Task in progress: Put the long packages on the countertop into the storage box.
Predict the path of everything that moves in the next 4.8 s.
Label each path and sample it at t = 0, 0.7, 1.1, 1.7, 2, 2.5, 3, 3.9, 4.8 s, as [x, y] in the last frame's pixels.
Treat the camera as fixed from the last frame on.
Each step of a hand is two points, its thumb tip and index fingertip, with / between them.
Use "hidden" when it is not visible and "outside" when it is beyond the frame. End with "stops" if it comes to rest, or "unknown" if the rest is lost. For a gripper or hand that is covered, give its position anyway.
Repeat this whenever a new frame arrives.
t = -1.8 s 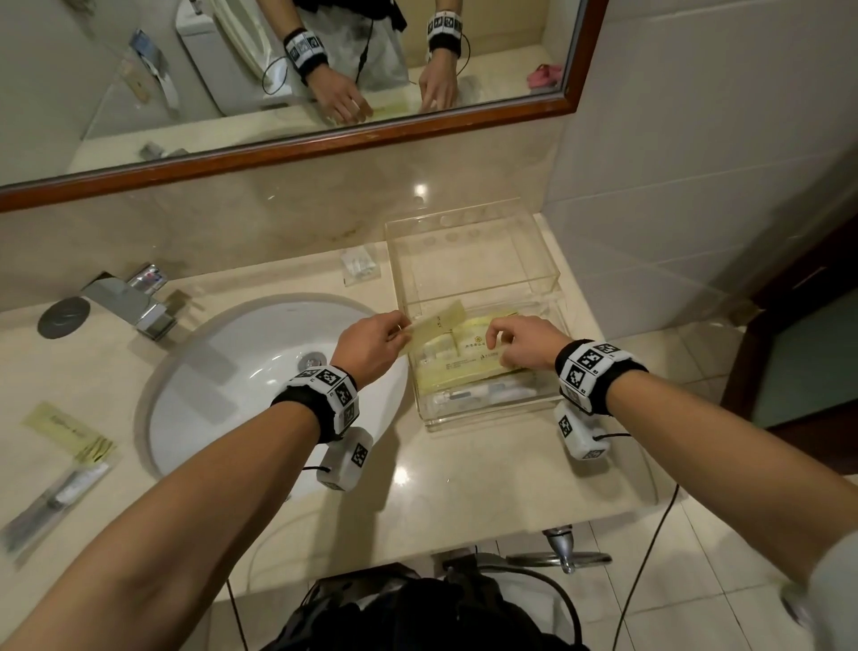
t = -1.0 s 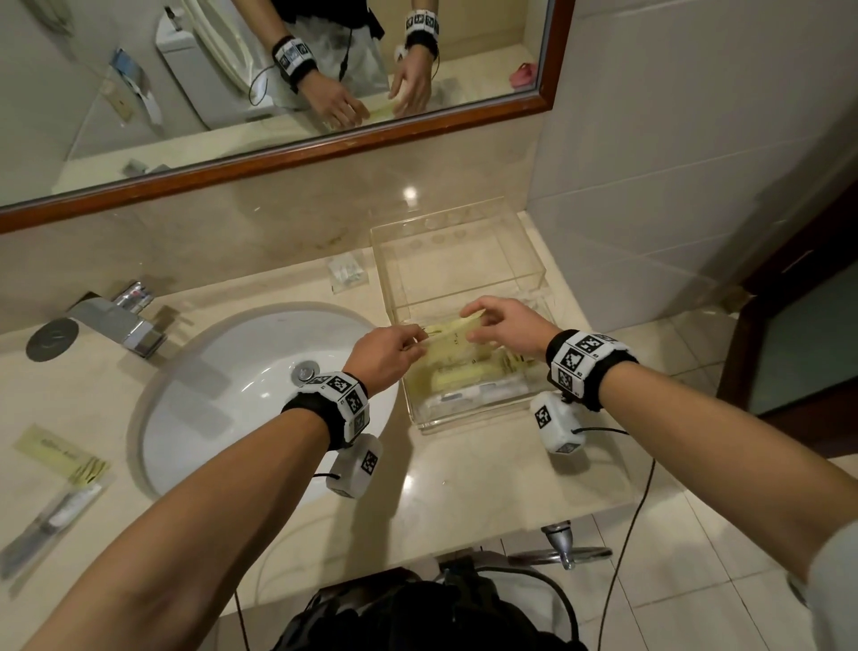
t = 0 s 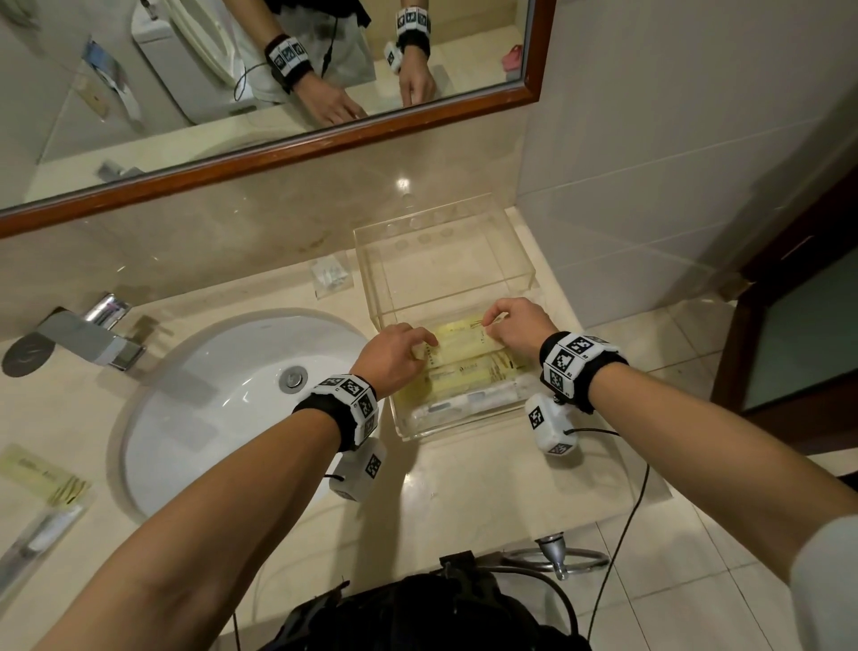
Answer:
long yellow packet: [459, 341] [455, 344] [453, 344] [447, 344] [433, 343] stops
left hand: [420, 360]/[435, 345] [415, 363]/[434, 348] [415, 364]/[435, 347] [414, 363]/[421, 332] [383, 358]/[377, 328] [237, 399]/[226, 378] [69, 490]/[59, 470] outside outside
right hand: [494, 328]/[482, 328] [483, 342]/[475, 331] [480, 341]/[468, 328] [474, 339]/[463, 311] [437, 344]/[430, 313] [306, 369]/[302, 335] [161, 446]/[158, 409] [51, 499]/[74, 467] [61, 467]/[49, 466]

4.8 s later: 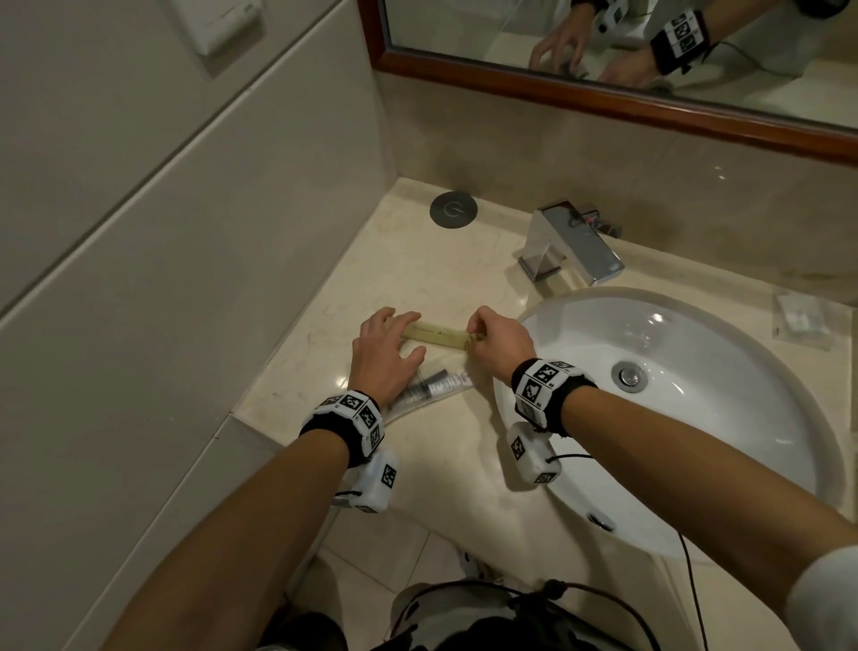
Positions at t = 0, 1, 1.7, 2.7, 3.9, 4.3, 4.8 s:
long yellow packet: [437, 336] [439, 359] [391, 341] [458, 353] [761, 418] [841, 439] [854, 451]
clear razor kit packet: [426, 389] [426, 389] [414, 387] [530, 371] outside outside outside
left hand: [421, 346]/[417, 315] [417, 355]/[428, 351] [357, 354]/[364, 345] [436, 359]/[447, 355] [801, 445]/[810, 440] outside outside
right hand: [479, 341]/[470, 333] [466, 343]/[456, 341] [430, 378]/[430, 350] [550, 402]/[546, 396] outside outside outside

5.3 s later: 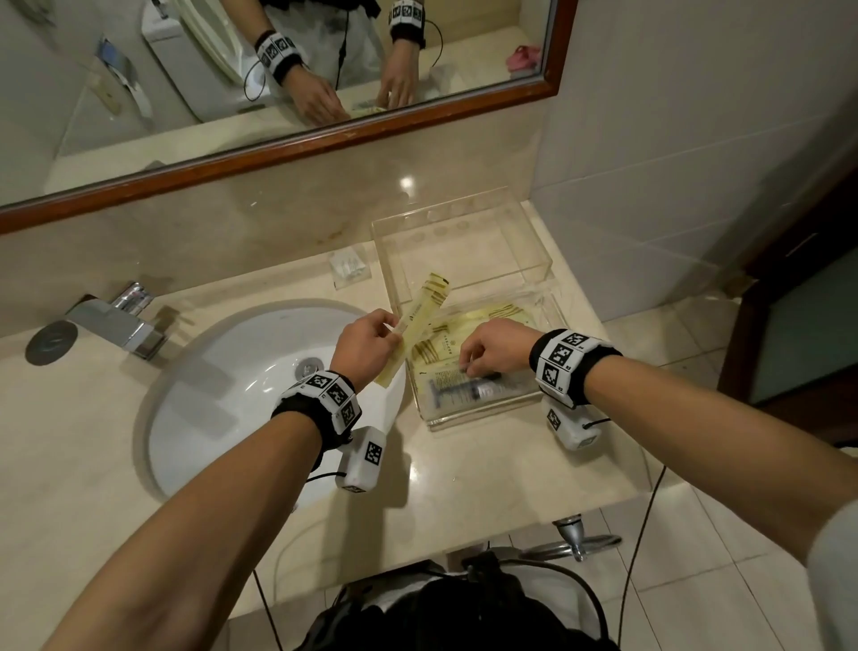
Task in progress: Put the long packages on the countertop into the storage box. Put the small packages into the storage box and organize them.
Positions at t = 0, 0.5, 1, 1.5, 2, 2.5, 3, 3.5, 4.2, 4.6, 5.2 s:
long yellow packet: [413, 329] [463, 331] [470, 337] [465, 341] [464, 342] stops
small white vanity kit packet: [349, 266] [349, 266] [349, 266] [349, 266] [349, 266] [349, 266] [349, 266] [349, 266] [344, 260] [336, 275] [327, 292]
left hand: [396, 337]/[403, 332] [434, 332]/[445, 327] [439, 370]/[462, 335] [447, 380]/[457, 342] [441, 381]/[458, 348] [446, 380]/[451, 337] [353, 333]/[344, 314] [281, 321]/[275, 309] [269, 316]/[266, 306] [274, 321]/[273, 310] [288, 326]/[284, 306]
right hand: [467, 373]/[462, 370] [483, 311]/[481, 291] [493, 320]/[482, 323] [485, 376]/[471, 325] [495, 376]/[472, 328] [489, 373]/[470, 327] [404, 331]/[393, 298] [335, 316]/[329, 282] [344, 303]/[336, 266] [342, 293]/[335, 276] [331, 290]/[324, 285]

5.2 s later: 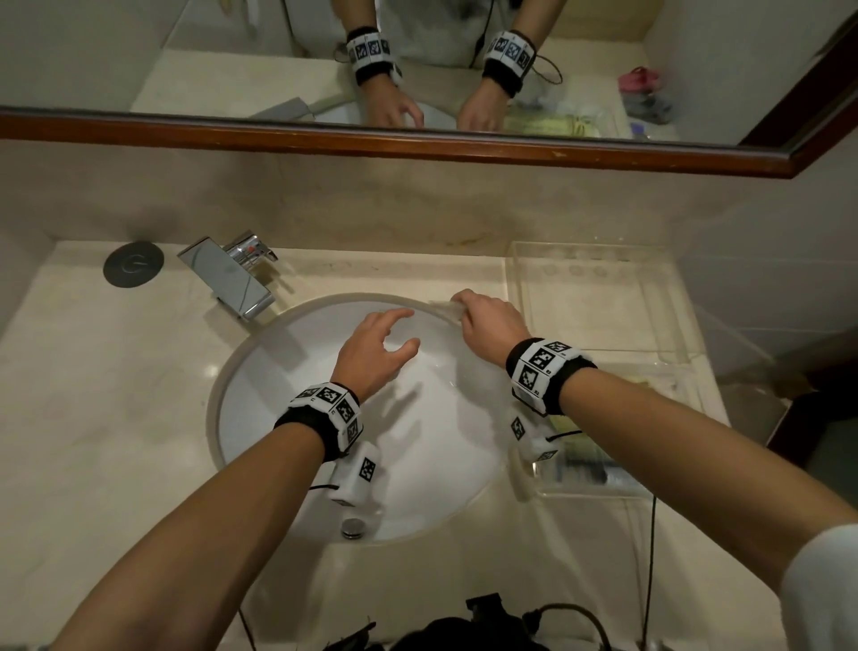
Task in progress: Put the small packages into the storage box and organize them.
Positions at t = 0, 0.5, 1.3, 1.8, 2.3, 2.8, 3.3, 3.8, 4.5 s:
small white vanity kit packet: [456, 309] [498, 373] [719, 472] [767, 471] [777, 486] [782, 488] [856, 431] stops
left hand: [416, 340]/[412, 313] [467, 365]/[461, 362] [606, 423]/[597, 404] [577, 456]/[601, 410] [586, 457]/[604, 411] [597, 461]/[604, 413] [581, 433]/[572, 383] [562, 431]/[547, 393] [566, 413]/[535, 377]
right hand: [467, 312]/[455, 300] [516, 354]/[491, 348] [670, 413]/[657, 391] [719, 417]/[693, 390] [666, 431]/[650, 385] [658, 427]/[644, 385] [666, 421]/[668, 378] [654, 423]/[676, 381] [668, 416]/[712, 393]

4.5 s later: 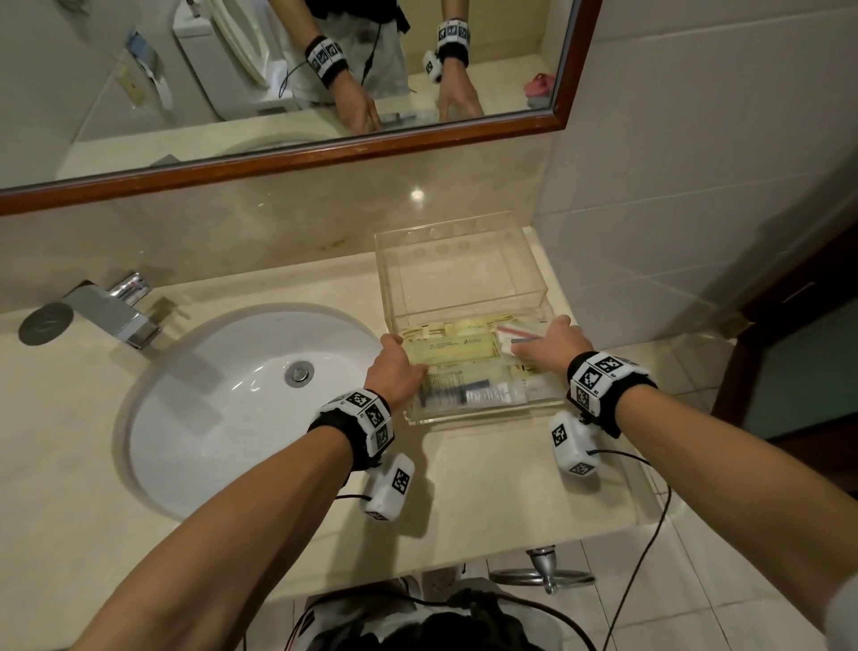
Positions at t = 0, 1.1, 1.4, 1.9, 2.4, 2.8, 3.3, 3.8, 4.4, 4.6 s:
clear storage box drawer: [480, 364] [471, 340] [471, 337] [469, 332] [469, 332] [469, 330] [466, 319] [462, 306] [457, 297] [456, 296]
left hand: [424, 364]/[398, 341] [420, 344]/[402, 317] [418, 348]/[411, 319] [417, 338]/[410, 314] [423, 341]/[412, 319] [439, 388]/[447, 344] [424, 374]/[439, 330] [415, 356]/[427, 320] [412, 343]/[424, 320] [411, 341]/[417, 311]
right hand: [518, 349]/[560, 323] [504, 326]/[534, 298] [507, 322]/[515, 309] [506, 316]/[512, 300] [500, 319]/[521, 302] [497, 381]/[505, 315] [509, 358]/[504, 308] [505, 341]/[502, 300] [497, 331]/[490, 302] [498, 332]/[490, 303]

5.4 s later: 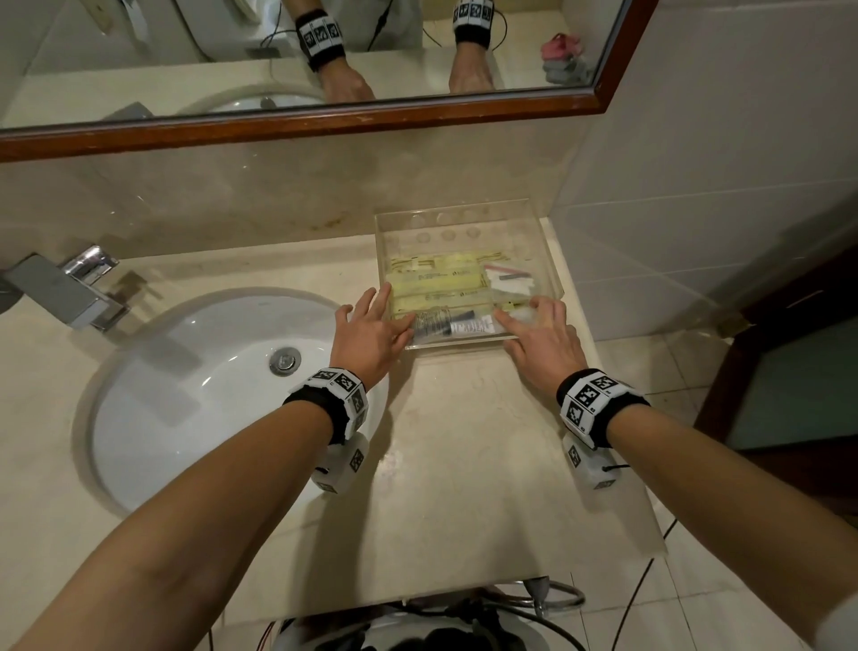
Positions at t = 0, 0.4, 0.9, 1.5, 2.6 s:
clear storage box drawer: [463, 297] [463, 295] [460, 283] [457, 267] [458, 264]
left hand: [409, 328]/[414, 318] [416, 348]/[428, 328] [415, 334]/[424, 308] [416, 312]/[421, 277] [409, 310]/[395, 263]
right hand: [506, 340]/[500, 305] [504, 339]/[495, 317] [502, 322]/[499, 300] [497, 303]/[501, 273] [475, 303]/[493, 256]

